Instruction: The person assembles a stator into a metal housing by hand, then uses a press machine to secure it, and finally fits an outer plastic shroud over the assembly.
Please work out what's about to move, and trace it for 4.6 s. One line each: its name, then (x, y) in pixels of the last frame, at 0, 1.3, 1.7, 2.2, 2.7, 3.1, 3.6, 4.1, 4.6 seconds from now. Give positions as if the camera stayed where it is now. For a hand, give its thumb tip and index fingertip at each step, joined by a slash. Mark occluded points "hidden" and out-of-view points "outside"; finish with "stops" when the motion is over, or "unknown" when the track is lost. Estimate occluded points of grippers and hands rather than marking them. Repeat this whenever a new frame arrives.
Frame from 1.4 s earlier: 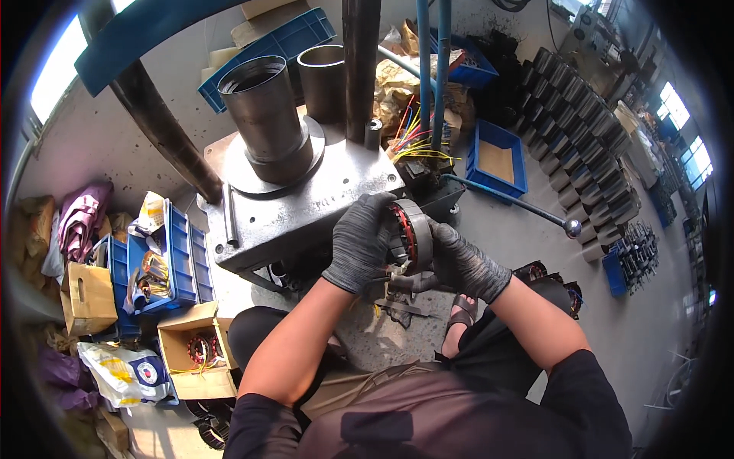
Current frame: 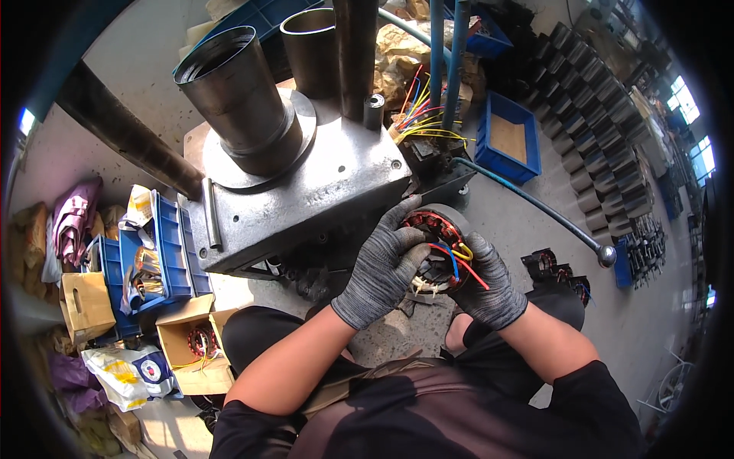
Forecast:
copper-wound stator with coloured leads: (436, 247) (473, 270) (273, 35) (204, 44) (208, 42) (208, 44) (214, 39) stops
left hand: (425, 251)/(427, 238) (429, 309)/(441, 269) (271, 113)/(247, 72) (205, 69)/(195, 62) (205, 74)/(194, 62) (211, 77)/(202, 60) (221, 75)/(208, 45) (220, 76)/(207, 62) (236, 65)/(227, 45)
right hand: (474, 231)/(427, 226) (508, 201)/(432, 211) (469, 190)/(422, 209) (432, 264)/(383, 262) (433, 285)/(381, 280) (418, 313)/(376, 300) (415, 348)/(384, 319) (428, 365)/(401, 337) (467, 315)/(454, 296)

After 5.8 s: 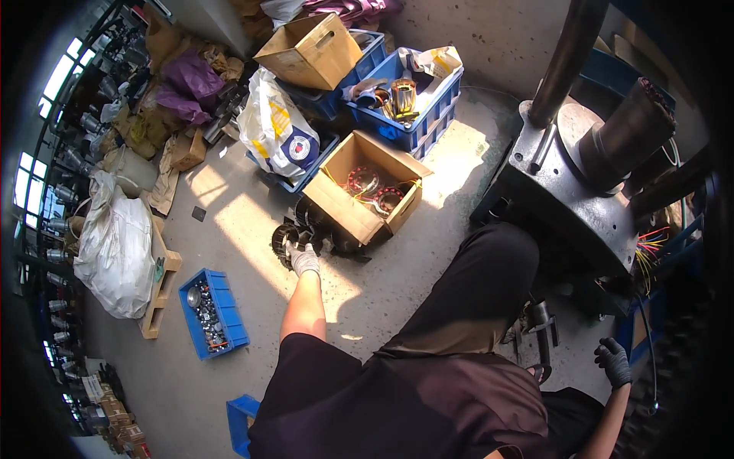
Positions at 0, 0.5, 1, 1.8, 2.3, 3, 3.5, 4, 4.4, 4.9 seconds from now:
black finned motor housing: (294, 243) (290, 246) (321, 141) (635, 297) (631, 274) (623, 219) stops
left hand: (308, 242)/(286, 239) (295, 255)/(286, 260) (298, 180)/(291, 172) (622, 272)/(620, 285) (593, 303)/(625, 258) (595, 238)/(603, 218) (604, 252)/(609, 223) (605, 250)/(610, 224) (605, 250)/(609, 221) (599, 247)/(613, 201)
right hand: (600, 348)/(600, 341) (595, 352)/(597, 343) (608, 334)/(613, 312) (630, 323)/(630, 293) (619, 282)/(606, 267) (621, 271)/(626, 249) (641, 115)/(653, 96) (642, 114)/(655, 108) (639, 113)/(652, 102) (673, 250)/(686, 229)

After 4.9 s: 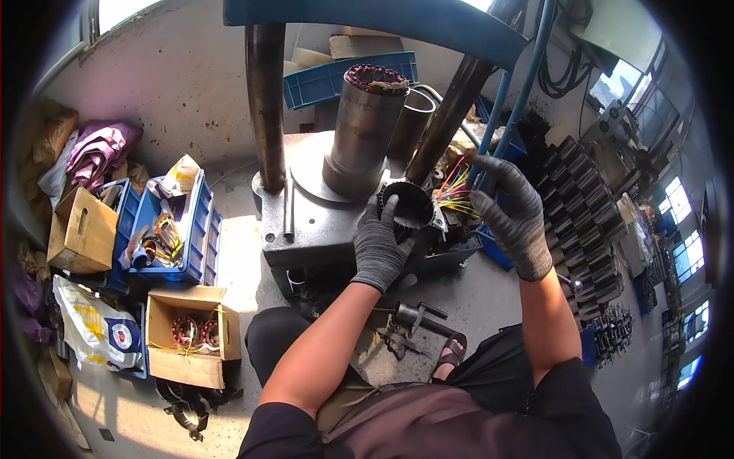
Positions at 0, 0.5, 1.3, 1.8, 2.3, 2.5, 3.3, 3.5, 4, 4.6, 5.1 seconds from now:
black finned motor housing: (407, 209) (406, 208) (426, 205) (423, 71) (399, 61) (397, 65) (395, 65) (388, 63) (399, 64) stops
blue press lever with chrome ball knob: (516, 256) (522, 259) (506, 222) (499, 222) (499, 223) (494, 228) (496, 238) (495, 237) (497, 240) stops
left hand: (407, 241)/(392, 197) (409, 233)/(391, 224) (414, 242)/(400, 232) (379, 106)/(367, 99) (363, 45)/(342, 48) (363, 50)/(340, 53) (361, 57)/(338, 57) (358, 56)/(333, 56) (366, 51)/(344, 55) (366, 33)/(346, 47) (360, 46)/(340, 53)
right hand: (473, 200)/(479, 165) (571, 293)/(579, 277) (568, 198)/(579, 187) (566, 196)/(574, 188) (572, 203)/(577, 193) (573, 205)/(575, 197) (557, 224)/(560, 218) (556, 229)/(557, 225) stops

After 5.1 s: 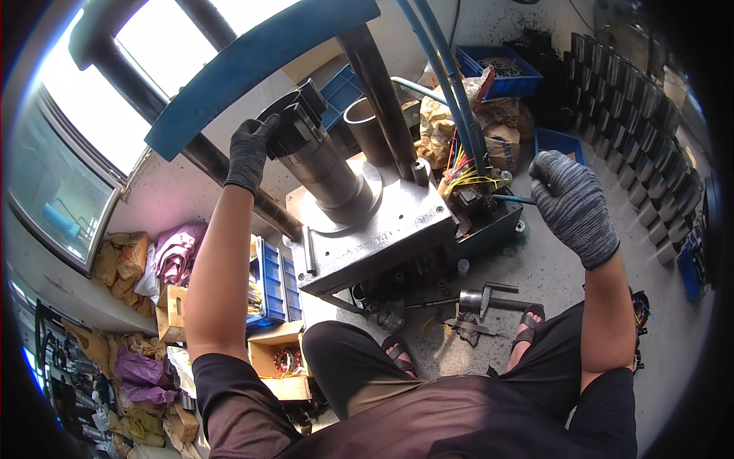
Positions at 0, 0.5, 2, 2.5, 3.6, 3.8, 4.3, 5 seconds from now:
black finned motor housing: (294, 120) (292, 121) (286, 134) stops
blue press lever with chrome ball knob: (518, 200) (515, 200) (515, 205) (537, 225) (537, 237) (537, 238) (536, 235) (537, 227)
left hand: (275, 117)/(270, 129) (285, 120)/(276, 128) (331, 209)/(304, 204) (359, 197)/(324, 191) (358, 197)/(321, 188) (359, 196)/(322, 188) (356, 191)/(325, 189) (359, 196)/(326, 188)
right hand: (536, 180)/(539, 172) (531, 188)/(538, 184) (540, 224)/(543, 219) (565, 289)/(568, 278) (551, 306)/(564, 304) (555, 305)/(566, 303) (555, 302)/(563, 295) (564, 283)/(562, 276)

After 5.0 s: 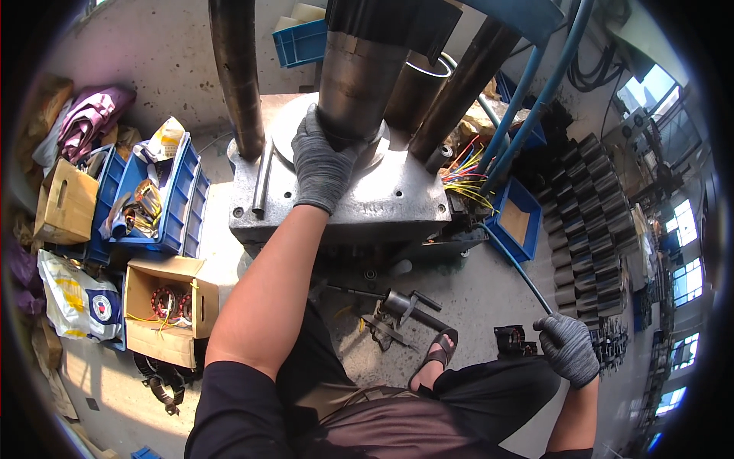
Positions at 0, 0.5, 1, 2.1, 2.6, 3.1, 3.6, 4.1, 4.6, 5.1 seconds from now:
black finned motor housing: (388, 18) (388, 18) (388, 18) (388, 18) (388, 18) (395, 29) (411, 17) (411, 15) (390, 17) (389, 11)
blue press lever with chrome ball knob: (522, 273) (521, 276) (523, 272) (545, 239) (535, 247) (511, 248) (511, 248) (511, 248) (511, 248) (520, 268)
tall steel cylinder fixture: (357, 88) (356, 89) (353, 87) (362, 84) (360, 85) (353, 105) stops
left hand: (367, 145)/(328, 112) (367, 142)/(326, 116) (361, 140)/(323, 113) (373, 140)/(322, 109) (372, 137)/(319, 107) (333, 3)/outside outside outside (351, 7)/outside (348, 12)/(332, 0)
right hand: (541, 336)/(540, 329) (540, 340)/(540, 338) (543, 334)/(544, 329) (608, 229)/(608, 216) (594, 259)/(596, 240) (508, 151)/(520, 110) (440, 57)/(440, 32) (438, 50)/(445, 32) (490, 184)/(493, 139) (558, 348)/(549, 326)

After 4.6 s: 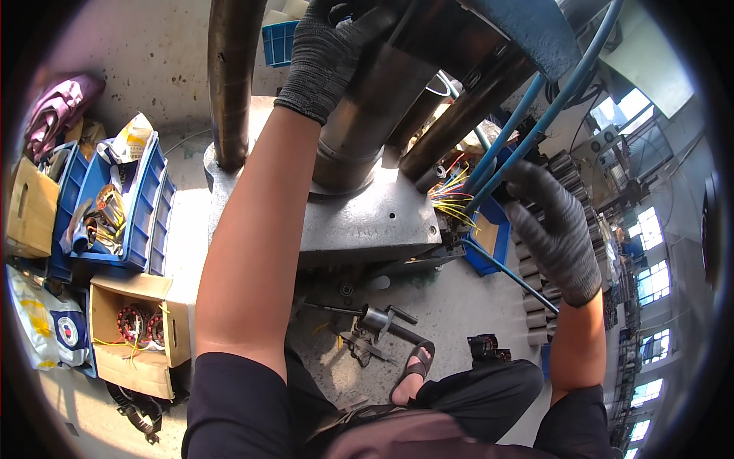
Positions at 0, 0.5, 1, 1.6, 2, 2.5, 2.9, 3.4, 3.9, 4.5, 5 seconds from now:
black finned motor housing: (442, 32) (437, 24) (442, 29) (442, 30) (440, 30) (440, 28) (444, 29) (440, 29) (436, 27) (443, 25) (419, 36)
blue press lever with chrome ball knob: (514, 277) (507, 286) (510, 292) (508, 289) (507, 291) (507, 292) (509, 284) (520, 272) (530, 261) (492, 251) (492, 251)
left hand: (392, 9)/outside (380, 13)/outside (384, 19)/outside (380, 17)/outside (380, 21)/(356, 0) (382, 18)/outside (383, 19)/outside (385, 24)/outside (382, 24)/(357, 2) (388, 17)/(367, 0) (383, 4)/outside
right hand: (508, 219)/(513, 174) (546, 359)/(538, 340) (531, 362)/(529, 354) (530, 358)/(530, 350) (530, 360)/(526, 355) (530, 358)/(528, 354) (540, 342)/(532, 336) (569, 287)/(571, 274) (588, 250)/(589, 239) (484, 90)/(488, 69) (471, 42)/(463, 14)

